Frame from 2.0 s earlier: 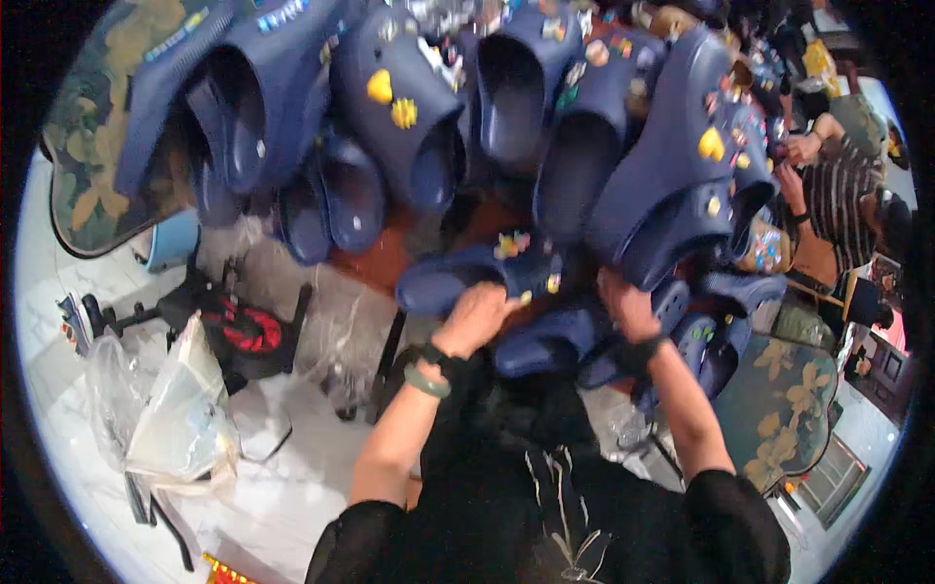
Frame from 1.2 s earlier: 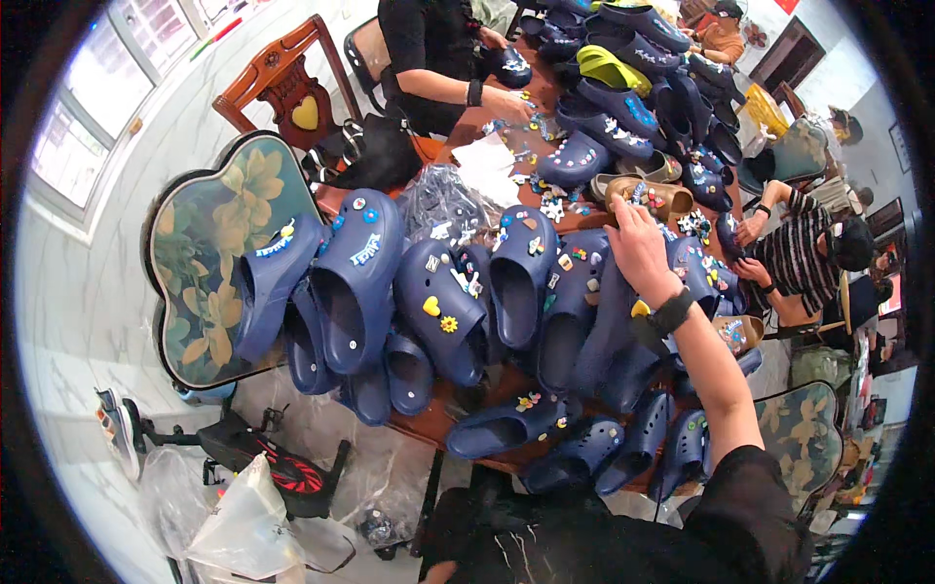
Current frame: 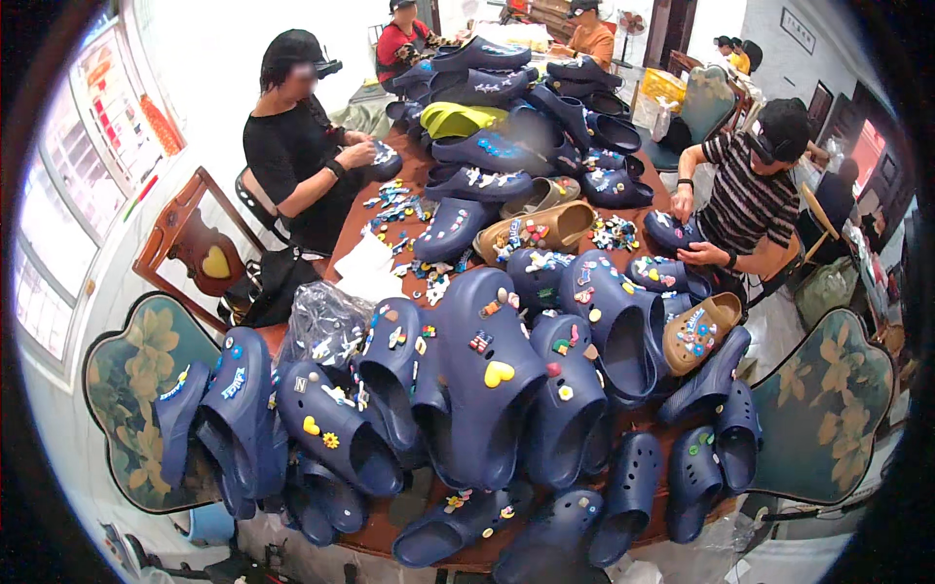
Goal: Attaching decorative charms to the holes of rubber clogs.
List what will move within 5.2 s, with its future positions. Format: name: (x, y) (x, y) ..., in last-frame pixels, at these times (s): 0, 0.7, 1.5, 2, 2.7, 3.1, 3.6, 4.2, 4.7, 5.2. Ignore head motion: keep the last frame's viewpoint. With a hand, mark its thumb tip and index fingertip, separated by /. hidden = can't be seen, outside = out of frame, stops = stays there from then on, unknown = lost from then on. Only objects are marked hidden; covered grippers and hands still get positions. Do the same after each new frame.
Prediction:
navy clog with blue eye charm: (549, 537) (549, 537) (541, 537) (543, 545) (529, 556) (517, 555) (508, 556) (514, 555) (526, 540) (530, 539)
white striped charm: hidden hidden hidden (660, 509) (660, 486) (555, 554) (532, 544) (527, 538) stops
left hand: outside/(441, 582) outside (469, 521)/(456, 507) (439, 543)/(428, 533) (514, 567)/(508, 561) (538, 558)/(524, 561) (543, 558)/(526, 567) (524, 551)/(516, 553) (518, 533)/(510, 528) (519, 533)/(509, 528)
right hand: (671, 566)/(658, 566) outside (546, 551)/(539, 548) (602, 552)/(605, 547) (661, 480)/(670, 476) (562, 546)/(561, 542) (539, 536)/(540, 533) (516, 532)/(521, 527) (612, 551)/(620, 545) (624, 516)/(634, 507)

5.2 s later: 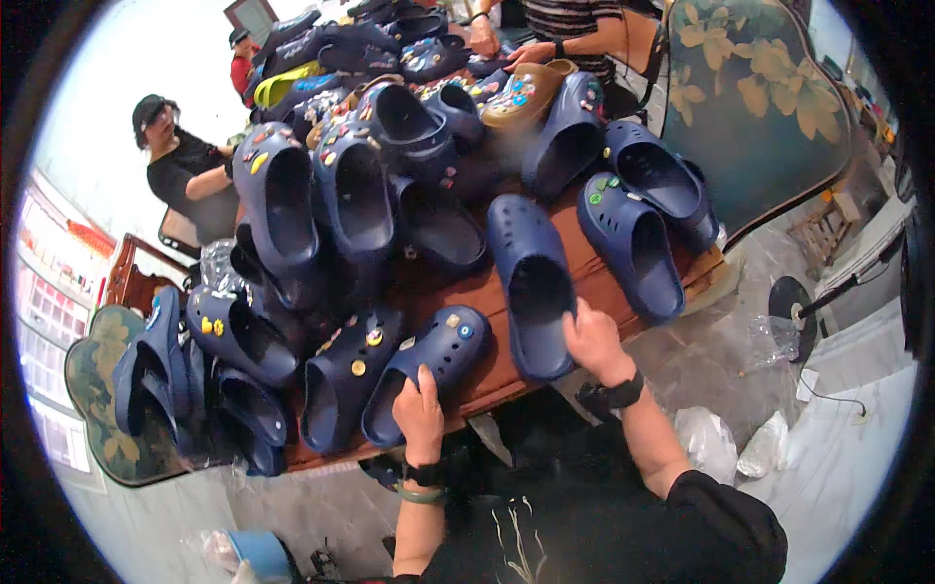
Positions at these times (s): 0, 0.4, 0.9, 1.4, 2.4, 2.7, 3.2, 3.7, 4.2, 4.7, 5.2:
navy clog with blue eye charm: (427, 368) (427, 388) (411, 388) stops
plain navy clog: (532, 286) (585, 274) (634, 139) (595, 156) stops
red strawberry charm: hidden (500, 218) (500, 218) (494, 245) (478, 310) (429, 348) stops
red and white rocket charm: hidden hidden hidden hidden hidden hidden hidden hidden (528, 283) (506, 298) (456, 367)
left hand: (423, 371)/(425, 379) (441, 400)/(441, 391) (420, 390)/(423, 399) (441, 394)/(438, 385) (446, 389)/(443, 406) (452, 391)/(445, 413) (451, 387)/(444, 410) (456, 391)/(448, 414) (441, 383)/(438, 405) stops
right hand: (560, 316)/(574, 304) (620, 308)/(623, 296) (665, 169)/(676, 168) (514, 224)/(505, 206) (495, 307)/(490, 297) (445, 334)/(447, 333) (454, 340)/(463, 331) (454, 351)/(466, 330) (510, 239)/(516, 237) (515, 299)/(514, 291) (470, 369)/(470, 358)

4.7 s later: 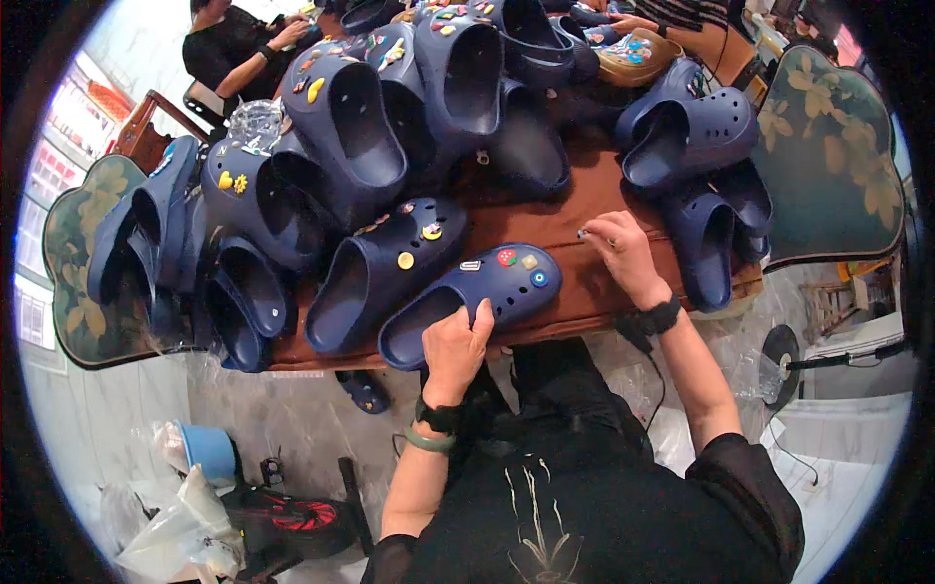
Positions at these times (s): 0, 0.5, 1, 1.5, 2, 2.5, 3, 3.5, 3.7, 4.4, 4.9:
navy clog with yellow and cartoon charms: (384, 272) (384, 272) (384, 272) (384, 272) (384, 272) (384, 272) (384, 272) (384, 272) (384, 272) (398, 285) (391, 287)
red and white rocket charm: (583, 234) (523, 287) (513, 288) (520, 292) stops
small grey square charm: (613, 238) (613, 238) (613, 238) (616, 237) (501, 309) (499, 309) (498, 306) (499, 320) stops
small round blue charm: (582, 233) (582, 233) (582, 233) (582, 233) (582, 233) (582, 233) (582, 233) (582, 233) (578, 241) (473, 228) (445, 219)
left hand: (487, 305)/(473, 328) (491, 308)/(476, 328) (489, 315)/(483, 317) (479, 301)/(475, 315) (486, 302)/(489, 312) (501, 317)/(480, 332) (504, 312)/(490, 320) (485, 314)/(458, 310) (390, 274)/(362, 264) (429, 327)/(422, 315) (429, 324)/(422, 314)
right hand: (586, 239)/(587, 231) (527, 295)/(530, 283) (515, 299)/(520, 277) (615, 242)/(616, 233) (505, 319)/(503, 308) (524, 329)/(509, 306) (519, 331)/(506, 306) (582, 235)/(581, 220) (584, 243)/(581, 229) (486, 234)/(482, 219) (458, 227)/(457, 218)

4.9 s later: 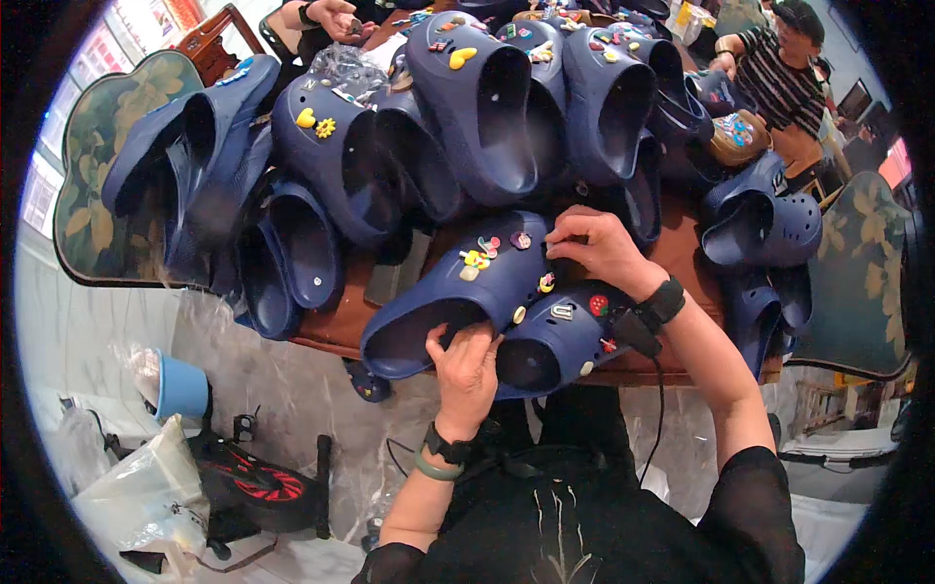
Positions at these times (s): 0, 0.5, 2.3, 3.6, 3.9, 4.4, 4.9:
navy clog with yellow and cartoon charms: (460, 292) (457, 292) (555, 310) (745, 138) (749, 150) stops
navy clog with blue eye charm: (555, 339) (555, 339) (642, 320) (770, 111) (778, 129) stops
left hand: (495, 342)/(493, 331) (492, 344)/(494, 332) (593, 325)/(596, 311) (410, 257)/(414, 226) (413, 252)/(412, 220) (427, 254)/(429, 230) (386, 285)/(361, 252)
right hand: (553, 253)/(554, 244) (547, 257)/(545, 246) (622, 366)/(643, 347) (784, 138)/(788, 134) (780, 189)/(781, 168) (658, 374)/(661, 366) (595, 393)/(598, 386)

